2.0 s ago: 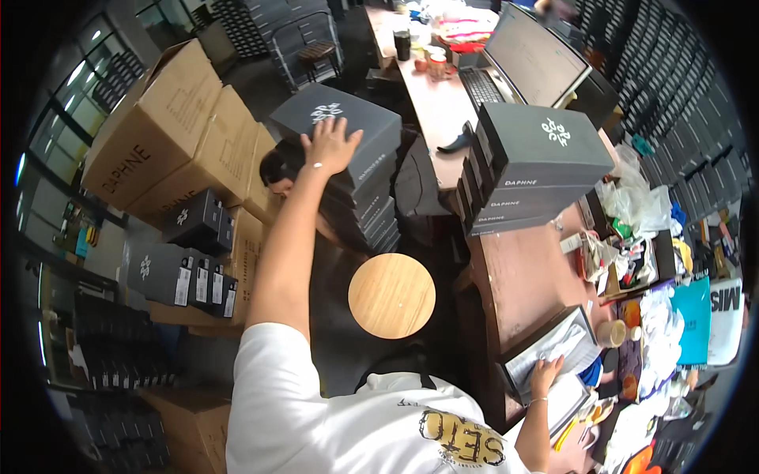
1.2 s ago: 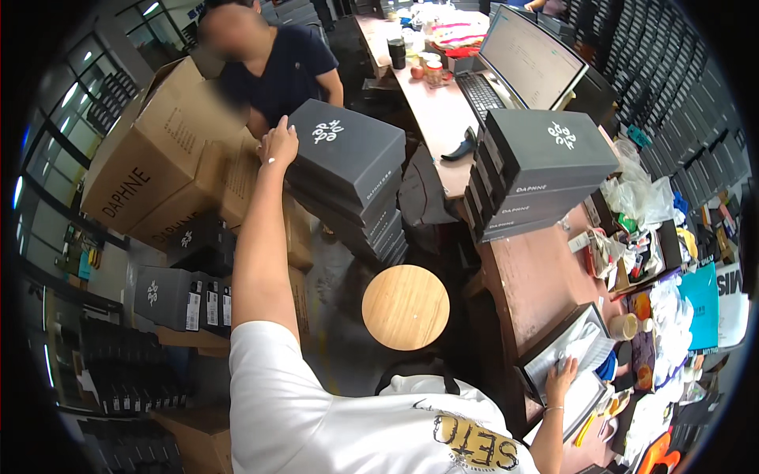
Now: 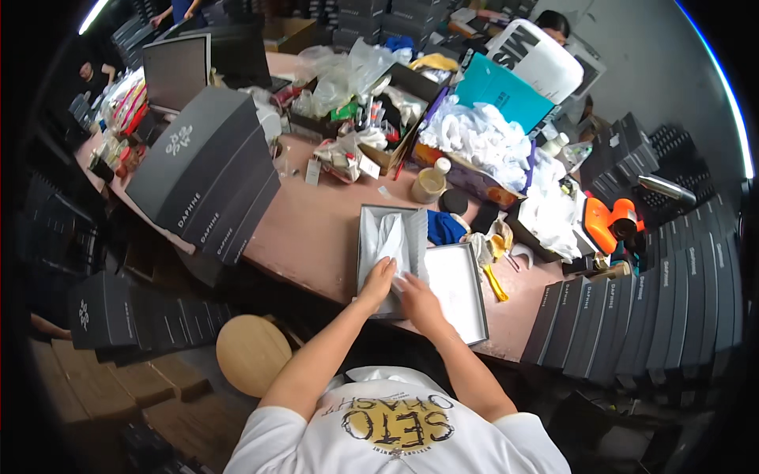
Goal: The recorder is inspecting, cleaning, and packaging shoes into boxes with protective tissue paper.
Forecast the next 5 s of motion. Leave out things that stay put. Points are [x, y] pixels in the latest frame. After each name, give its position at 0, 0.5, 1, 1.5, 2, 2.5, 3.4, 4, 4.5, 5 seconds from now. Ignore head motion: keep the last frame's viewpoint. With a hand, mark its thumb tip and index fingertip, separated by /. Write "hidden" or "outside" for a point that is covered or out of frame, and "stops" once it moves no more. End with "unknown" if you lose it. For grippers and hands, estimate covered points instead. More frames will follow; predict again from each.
dark grey shoebox base: [393, 258] [382, 266] [388, 266] [386, 271] [389, 287] [391, 286] hidden hidden hidden hidden
dark grey shoebox lid: [455, 293] [457, 294] [393, 260] [389, 266] [394, 245] [397, 248] hidden hidden hidden hidden
dark grey shoebox base: [213, 190] [213, 190] [213, 190] [213, 190] [213, 190] [213, 190] [213, 190] [213, 190] [213, 190] [229, 195]
dark grey shoebox lid: [187, 152] [187, 152] [187, 152] [187, 152] [187, 152] [187, 152] [187, 152] [187, 152] [187, 152] [229, 142]
white foam packing sheet: [401, 255] [390, 268] hidden hidden hidden hidden hidden hidden hidden hidden
left hand: [396, 264]/[390, 259] [406, 282]/[387, 272] [365, 256]/[364, 256] [362, 276]/[354, 271] [359, 249]/[374, 261] [364, 240]/[379, 261] unknown
right hand: [413, 292]/[409, 276] [445, 331]/[450, 317] [421, 279]/[418, 281] [410, 288]/[407, 291] [438, 281]/[429, 277] [429, 290]/[433, 271] unknown

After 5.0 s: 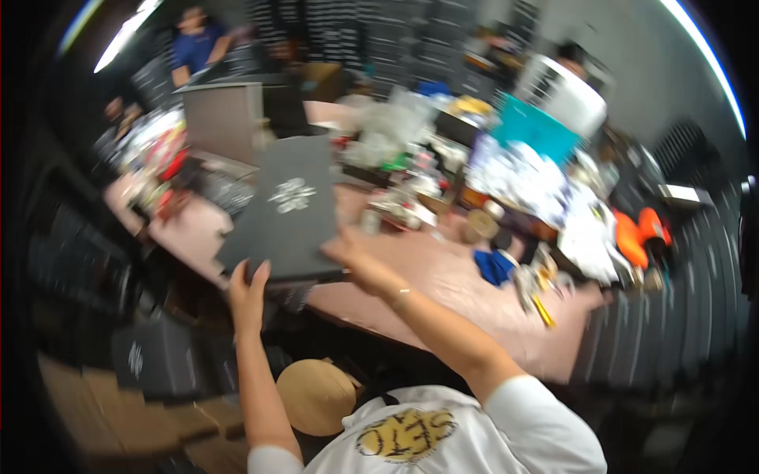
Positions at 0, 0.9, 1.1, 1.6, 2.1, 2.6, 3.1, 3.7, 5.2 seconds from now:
dark grey shoebox base: [291, 255] [405, 313] [410, 308] [416, 307] [415, 304] [413, 304] [410, 309] [397, 303] [404, 289]
dark grey shoebox lid: [288, 204] [411, 304] [416, 297] [412, 293] [410, 290] [413, 291] [417, 297] [431, 288] [392, 252]
blue cloth: [493, 265] [489, 263] [439, 312] [402, 259] [432, 287] [426, 320] [430, 322] [449, 344] [510, 286]
left hand: [263, 265]/[258, 261] [373, 335]/[368, 338] [354, 329]/[379, 326] [393, 335]/[386, 332] [397, 334]/[389, 327] [390, 330]/[385, 324] [375, 329]/[374, 333] [386, 343]/[355, 315] [367, 274]/[386, 293]
right hand: [330, 247]/[335, 230] [501, 271]/[503, 270] [451, 317]/[447, 305] [402, 263]/[400, 240] [429, 275]/[436, 254] [420, 301]/[424, 281] [429, 314]/[428, 294] [460, 320]/[439, 324] [478, 272]/[476, 261]

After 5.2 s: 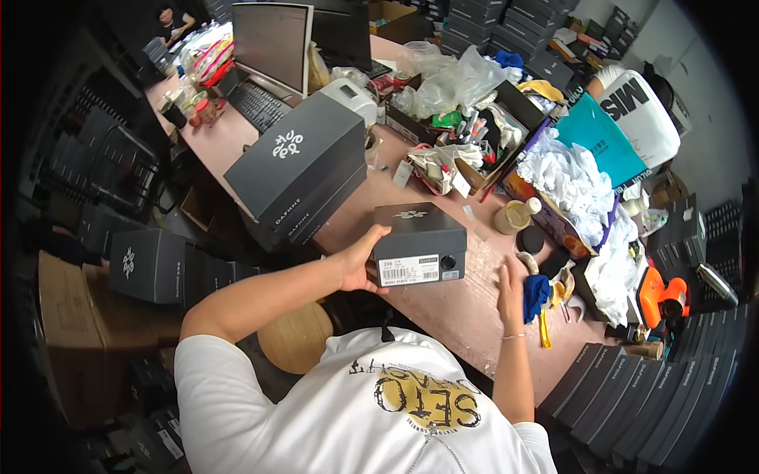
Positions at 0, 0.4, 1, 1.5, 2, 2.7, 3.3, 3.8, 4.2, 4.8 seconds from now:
dark grey shoebox base: [417, 261] [447, 281] [475, 315] [466, 292] [467, 290] [464, 294] [469, 289] stops
dark grey shoebox lid: [415, 220] [459, 278] [477, 281] [395, 265] [402, 254] stops
white foam packing sheet: hidden hidden hidden [466, 293] [479, 297] [494, 303] [399, 251] [385, 256] [410, 251] [506, 309]
black heeled shoe: hidden hidden hidden hidden hidden hidden [458, 273] [446, 281] [461, 274] [475, 302]
white tissue shoe bag: hidden hidden hidden hidden hidden [455, 276] [455, 276] [446, 281] [458, 274] [474, 308]
white tissue shoe bag: hidden hidden hidden hidden [482, 289] [519, 331] stops
left hand: [385, 231]/[399, 256] [403, 310]/[408, 293] [426, 271]/[429, 243] [384, 294]/[387, 274] [439, 341]/[451, 322] [437, 329]/[444, 321] [411, 338]/[414, 341] [445, 304]/[446, 300] [433, 291]/[444, 287] [452, 300]/[465, 300]
right hand: [501, 268]/[504, 256] [453, 300]/[457, 297] [470, 297]/[463, 296] [449, 335]/[458, 326] [478, 320]/[479, 310] [520, 326]/[542, 308] [370, 261]/[373, 250] [452, 308]/[459, 307] [443, 300]/[445, 300] [537, 332]/[538, 333]

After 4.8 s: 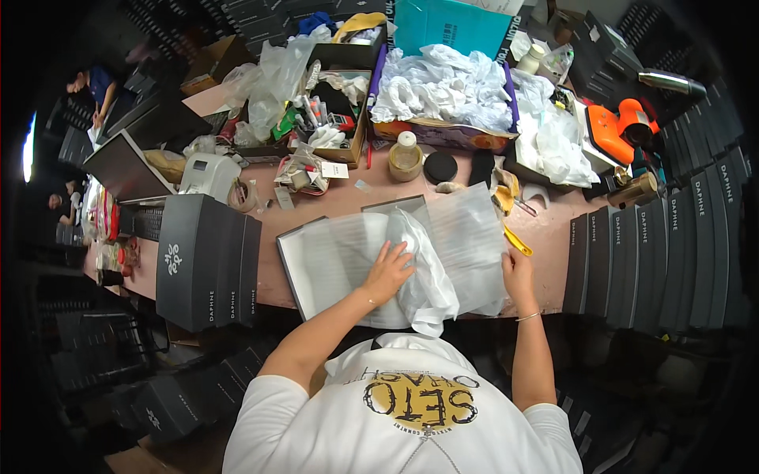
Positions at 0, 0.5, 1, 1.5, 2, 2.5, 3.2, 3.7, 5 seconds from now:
white foam packing sheet: [457, 251] [434, 245] [434, 240] [458, 232] stops
black heeled shoe: [417, 267] [399, 261] [399, 261] [373, 271] [349, 259] [360, 285] [462, 274] [414, 254] [399, 229]
black heeled shoe: [483, 260] [483, 260] [483, 260] [483, 260] [483, 260] [483, 260] [483, 260] [484, 261] [409, 291]
white tissue shoe bag: [421, 273] [399, 263] [399, 263] [377, 276] [355, 262] [362, 288] [346, 197] [439, 219] [439, 219]
white tissue shoe bag: [483, 260] [483, 260] [483, 260] [483, 260] [483, 260] [483, 260] [483, 260] [484, 261] [412, 290]
left hand: [398, 276]/[411, 268] [389, 272]/[378, 256] [379, 264]/[363, 251] [346, 233]/[355, 230] [293, 234]/[323, 223] [307, 244]/[333, 240] [315, 190]/[317, 176] [413, 260]/[407, 248] [394, 342]/[383, 297]
right hand: [502, 254]/[504, 254] [443, 276]/[447, 262] [426, 271]/[437, 241] [399, 299]/[389, 257] [411, 291]/[410, 280] [397, 310]/[396, 277] [464, 304]/[462, 296] [479, 272]/[498, 250] [449, 266]/[433, 259]

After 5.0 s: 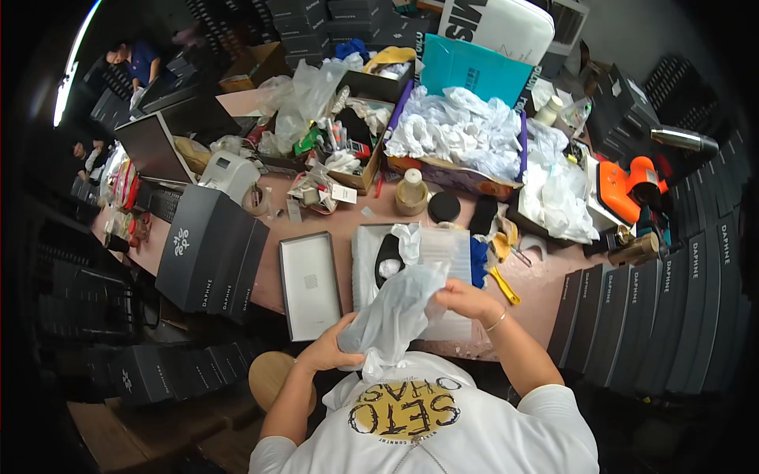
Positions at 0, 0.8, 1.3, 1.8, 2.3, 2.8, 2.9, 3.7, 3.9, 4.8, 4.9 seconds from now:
black heeled shoe: [389, 318] [438, 322] [418, 275] [377, 291] [379, 297] [359, 300] [368, 308] [364, 313] [367, 298] [385, 295] [386, 293]
white tissue shoe bag: [391, 318] [391, 311] [364, 250] [399, 250] [378, 229] [414, 283] [412, 278] [401, 310] [405, 304] hidden hidden
black sponge: [483, 214] [483, 214] [483, 214] [483, 214] [483, 214] [483, 214] [483, 214] [483, 214] [483, 214] [464, 208] [449, 197]
left hand: [365, 362]/[365, 319] [295, 298]/[306, 280] [389, 301]/[383, 273] [354, 270]/[395, 269] [354, 269]/[398, 271] [328, 273]/[373, 274] [341, 280]/[380, 284] [339, 286]/[376, 291] [338, 274]/[375, 279] [362, 272]/[394, 276] [361, 270]/[394, 275]
right hand: [431, 302]/[418, 293] [493, 313]/[450, 316] [416, 339]/[433, 314] [439, 275]/[439, 255] [403, 281]/[398, 261] [392, 339]/[393, 337] [383, 338]/[385, 335] [375, 343]/[387, 342] [396, 339]/[400, 336] [466, 218]/[468, 201] [454, 213]/[453, 196]

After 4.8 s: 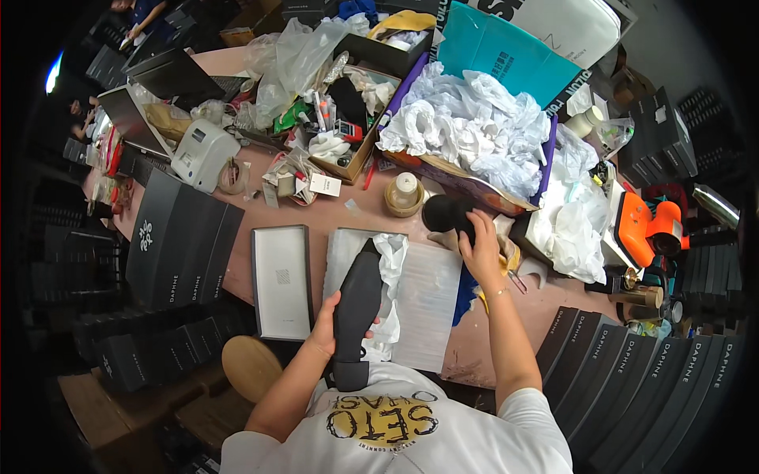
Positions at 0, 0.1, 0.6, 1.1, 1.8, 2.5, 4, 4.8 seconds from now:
black heeled shoe: [357, 314] [359, 312] [354, 331] [342, 343] [349, 349] [341, 352] [305, 295] [328, 311]
black sponge: [466, 220] [451, 203] [347, 322] [323, 354] [356, 392] [364, 382] [323, 368] hidden
left hand: [334, 286]/[371, 291] [334, 284]/[371, 289] [331, 301]/[365, 303] [313, 315]/[350, 316] [319, 319]/[359, 325] [312, 321]/[352, 326] [283, 313]/[318, 306] [302, 314]/[330, 314]
right hand: [466, 232]/[472, 213] [453, 221]/[456, 202] [348, 311]/[352, 303] [332, 346]/[335, 343] [372, 397]/[347, 397] [383, 391]/[361, 386] [348, 371]/[320, 364] [335, 349]/[315, 341]

